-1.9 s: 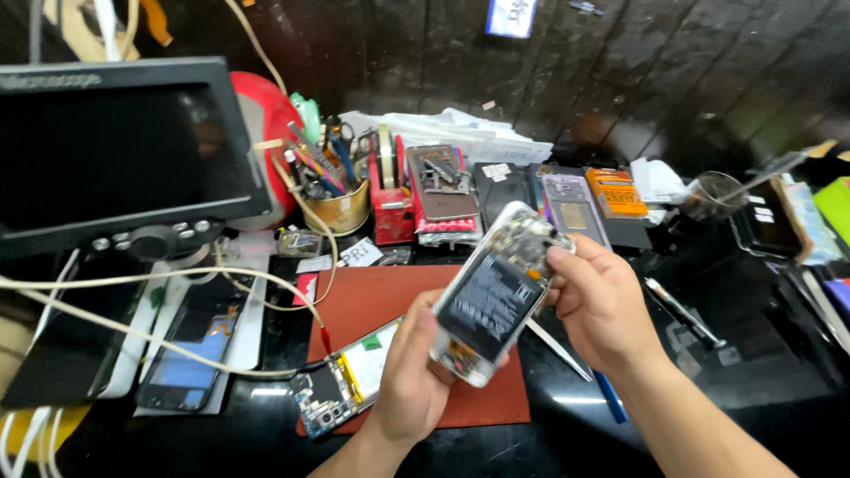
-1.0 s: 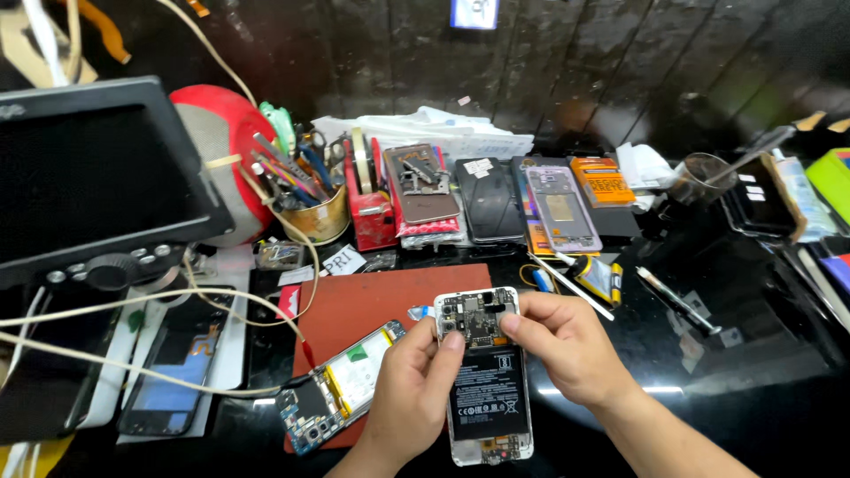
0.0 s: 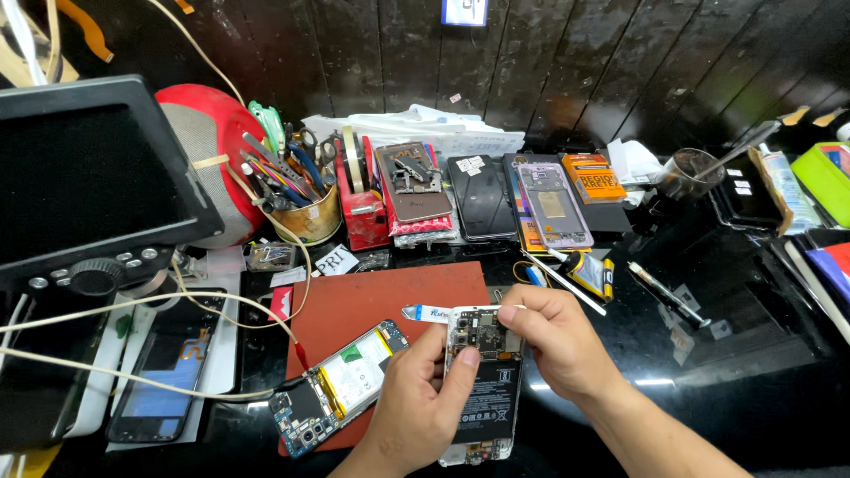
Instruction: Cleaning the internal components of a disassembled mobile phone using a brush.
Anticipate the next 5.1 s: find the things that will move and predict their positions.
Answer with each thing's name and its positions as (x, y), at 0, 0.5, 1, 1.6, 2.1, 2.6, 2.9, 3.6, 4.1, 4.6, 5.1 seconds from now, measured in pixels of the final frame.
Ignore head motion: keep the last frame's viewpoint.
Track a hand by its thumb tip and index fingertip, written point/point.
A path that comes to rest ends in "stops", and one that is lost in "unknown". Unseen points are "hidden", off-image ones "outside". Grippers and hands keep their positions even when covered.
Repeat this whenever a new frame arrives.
opened white phone with black battery: (481, 385) (445, 345) (407, 316) (459, 348) (443, 344) (429, 343) (445, 351) (445, 348) (445, 348) (439, 340) (445, 332)
slim metal screwdriver: (668, 293) (668, 293) (634, 264) (607, 240) (549, 256) (460, 279) (490, 336) (497, 344) (499, 345) (516, 327) (518, 323)
left hand: (471, 352)/(467, 369) (444, 326)/(441, 299) (399, 304)/(386, 273) (453, 328)/(450, 303) (439, 323)/(437, 301) (417, 319)/(413, 290) (438, 326)/(446, 326) (436, 327)/(449, 322) (435, 326)/(448, 322) (440, 336)/(454, 319) (450, 342)/(464, 322)
right hand: (499, 310)/(511, 337) (552, 250)/(527, 248) (619, 263)/(616, 257) (610, 257)/(601, 235) (420, 199)/(403, 192) (464, 285)/(455, 265) (494, 341)/(487, 323) (503, 350)/(495, 332) (505, 353)/(495, 335) (517, 334)/(513, 321) (523, 327)/(514, 310)

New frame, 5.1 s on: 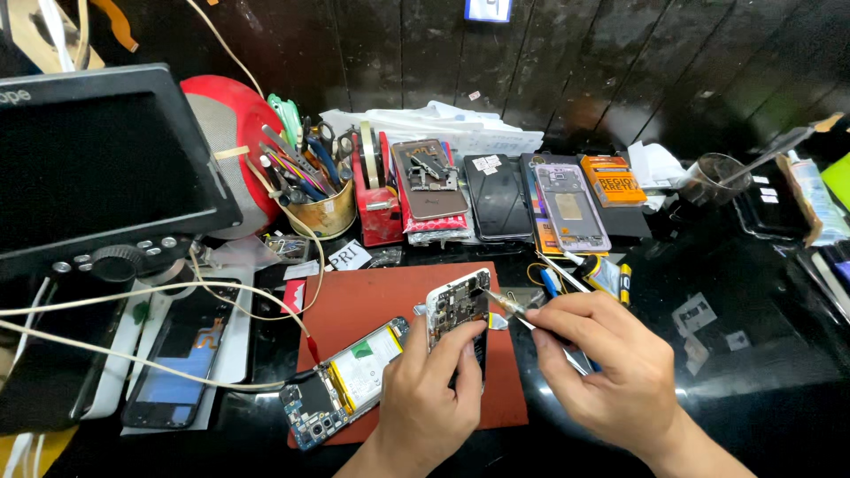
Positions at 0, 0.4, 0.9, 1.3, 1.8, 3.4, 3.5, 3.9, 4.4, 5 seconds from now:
opened white phone with black battery: (460, 332) (459, 330) (465, 334) (464, 335) (466, 336) (457, 351) stops
slim metal screwdriver: (537, 327) (531, 311) (530, 305) (531, 305) (530, 317) hidden hidden (544, 284) (514, 293) (505, 297)
left hand: (463, 342)/(479, 323) (460, 347)/(483, 327) (465, 351)/(489, 324) (465, 351)/(490, 327) (466, 351)/(495, 328) (456, 343)/(478, 319) (454, 343)/(475, 321) (456, 341)/(477, 320) (460, 349)/(484, 331) (460, 351)/(490, 340)
right hand: (540, 331)/(532, 313) (538, 333)/(532, 280) (541, 324)/(526, 275) (539, 326)/(525, 275) (532, 338)/(515, 290) unknown

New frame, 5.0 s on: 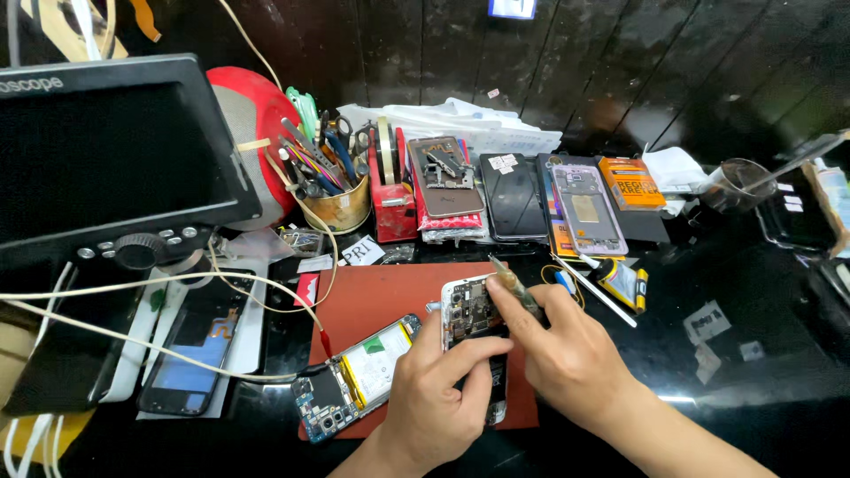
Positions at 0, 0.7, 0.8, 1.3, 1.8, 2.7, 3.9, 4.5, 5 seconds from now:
opened white phone with black battery: (475, 352) (431, 312) (423, 303) (418, 291) (410, 278) (423, 273) (435, 275) (442, 276) (420, 266)
slim metal screwdriver: (523, 296) (532, 185) (506, 168) (454, 153) (477, 146) (536, 296) (483, 364) (487, 367) (557, 327)
small black speaker cover: (445, 162) (445, 162) (445, 162) (445, 162) (450, 154) (490, 288) (448, 337) (454, 341) (445, 330)
left hand: (477, 349)/(508, 339) (413, 294)/(386, 268) (412, 298)/(386, 260) (409, 290)/(393, 245) (400, 291)/(366, 244) (390, 288)/(401, 249) (407, 293)/(422, 249) (424, 323)/(426, 251) (430, 336)/(407, 245)
right hand: (536, 317)/(498, 284) (511, 192)/(505, 181) (486, 175)/(486, 173) (440, 175)/(457, 158) (463, 168)/(474, 167) (515, 307)/(498, 280) (483, 361)/(452, 341) (485, 365)/(455, 344) (502, 318)/(488, 296)

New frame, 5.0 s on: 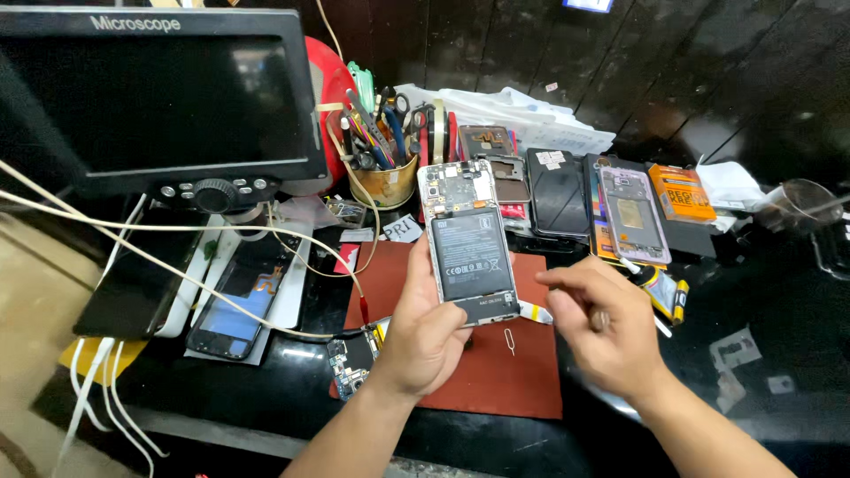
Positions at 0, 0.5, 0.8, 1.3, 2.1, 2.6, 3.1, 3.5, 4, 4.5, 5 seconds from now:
opened white phone with black battery: (469, 244) (468, 243) (444, 228) (442, 225) (489, 239) (482, 238) (477, 237) (459, 232) (443, 259) (453, 266) (476, 280)
slim metal screwdriver: (599, 320) (555, 307) (542, 305) (519, 329) (515, 333) (513, 335) (512, 334) (514, 334) (567, 185) (526, 157) (583, 190)
small black speaker cover: (485, 309) (483, 309) (468, 291) (465, 289) (476, 300) (477, 299) (478, 298) (475, 297) (463, 318) (467, 324) (479, 343)
dark motherboard cover plate: (502, 169) (502, 169) (502, 169) (502, 169) (502, 169) (502, 169) (502, 169) (502, 169) (502, 169) (497, 164) (530, 172)
left hand: (471, 313)/(458, 222) (471, 315)/(458, 221) (459, 296)/(430, 215) (460, 290)/(425, 214) (476, 319)/(467, 236) (473, 312)/(460, 233) (470, 314)/(457, 227) (463, 303)/(438, 221) (439, 273)/(425, 235) (446, 274)/(429, 232) (464, 280)/(462, 234)
right hand: (543, 305)/(531, 283) (512, 307)/(519, 332) (530, 312)/(513, 272) (516, 334)/(506, 322) (513, 341)/(510, 307) (509, 348)/(494, 313) (511, 345)/(497, 308) (514, 346)/(501, 311) (542, 195)/(545, 176) (512, 183)/(503, 157) (538, 201)/(531, 163)

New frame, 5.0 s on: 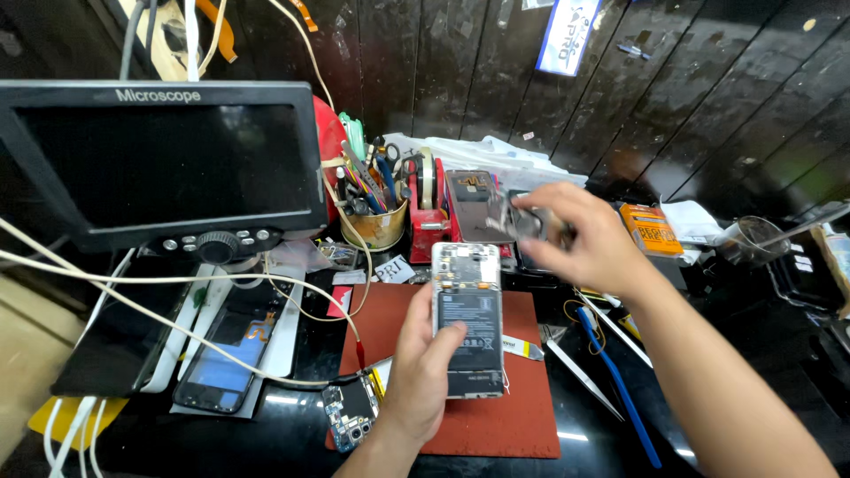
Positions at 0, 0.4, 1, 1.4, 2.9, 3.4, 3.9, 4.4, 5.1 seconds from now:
opened white phone with black battery: (469, 320) (495, 339) (495, 358) (489, 379) (485, 389) (490, 391) (488, 387) (479, 381) (503, 401)
slim metal screwdriver: (563, 232) (567, 325) (555, 342) (553, 354) (562, 313) (564, 321) (564, 324) (573, 250) (486, 207)
small black speaker cover: (475, 382) (491, 404) (489, 420) (479, 444) (487, 456) (494, 456) (490, 452) (478, 442) (493, 467)
dark motherboard cover plate: (515, 218) (510, 290) (513, 311) (506, 336) (493, 342) (493, 347) (494, 342) (487, 337) (507, 354)
left hand: (458, 321)/(453, 275) (480, 327)/(491, 295) (468, 316)/(481, 329) (481, 322)/(483, 330) (474, 327)/(469, 340) (448, 320)/(447, 359) (481, 329)/(473, 333) (473, 326)/(462, 328) (502, 341)/(491, 347)
right hand: (523, 243)/(515, 207) (527, 317)/(516, 271) (521, 336)/(506, 293) (515, 357)/(498, 318) (507, 323)/(504, 336) (507, 326)/(514, 339) (510, 322)/(510, 333) (556, 263)/(561, 243) (487, 210)/(479, 202)

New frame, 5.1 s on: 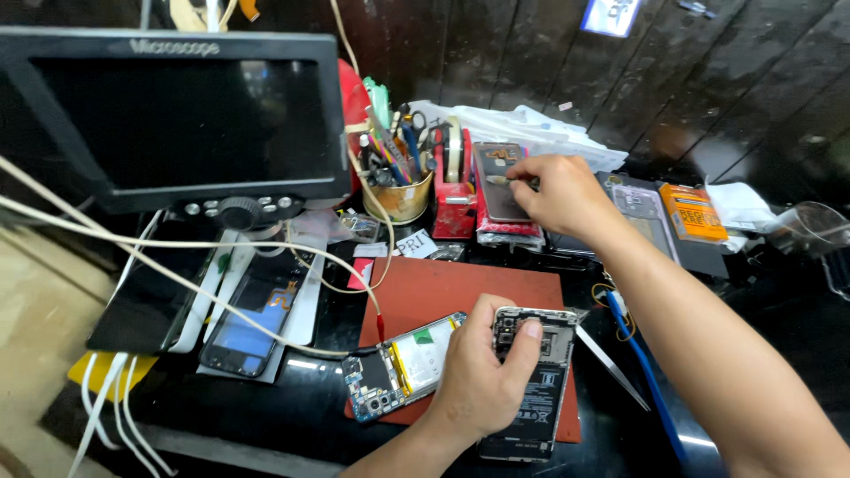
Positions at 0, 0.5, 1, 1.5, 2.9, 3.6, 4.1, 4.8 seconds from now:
opened white phone with black battery: (530, 384) (524, 370) (514, 363) (516, 373) (518, 377) (515, 359) (514, 341) (527, 339)
slim metal screwdriver: (518, 182) (595, 219) (585, 299) (564, 322) (562, 330) (577, 324) (566, 324) (569, 331)
small black speaker cover: (517, 449) (508, 434) (519, 426) (519, 441) (517, 445) (521, 423) (533, 392) hidden
dark motherboard cover plate: (539, 337) (531, 331) (514, 312) (518, 325) (520, 326) (511, 313) (507, 305) (524, 308)
left hand: (533, 322)/(520, 328) (524, 322)/(508, 320) (497, 304)/(512, 297) (515, 314)/(519, 306) (506, 305)/(517, 307) (495, 308)/(511, 294) (503, 312)/(492, 278) (521, 322)/(514, 282)
right hand: (519, 185)/(511, 176) (606, 224)/(597, 212) (606, 306)/(591, 289) (581, 329)/(564, 310) (579, 343)/(570, 326) (589, 336)/(578, 320) (582, 345)/(575, 335) (581, 354)/(574, 307)

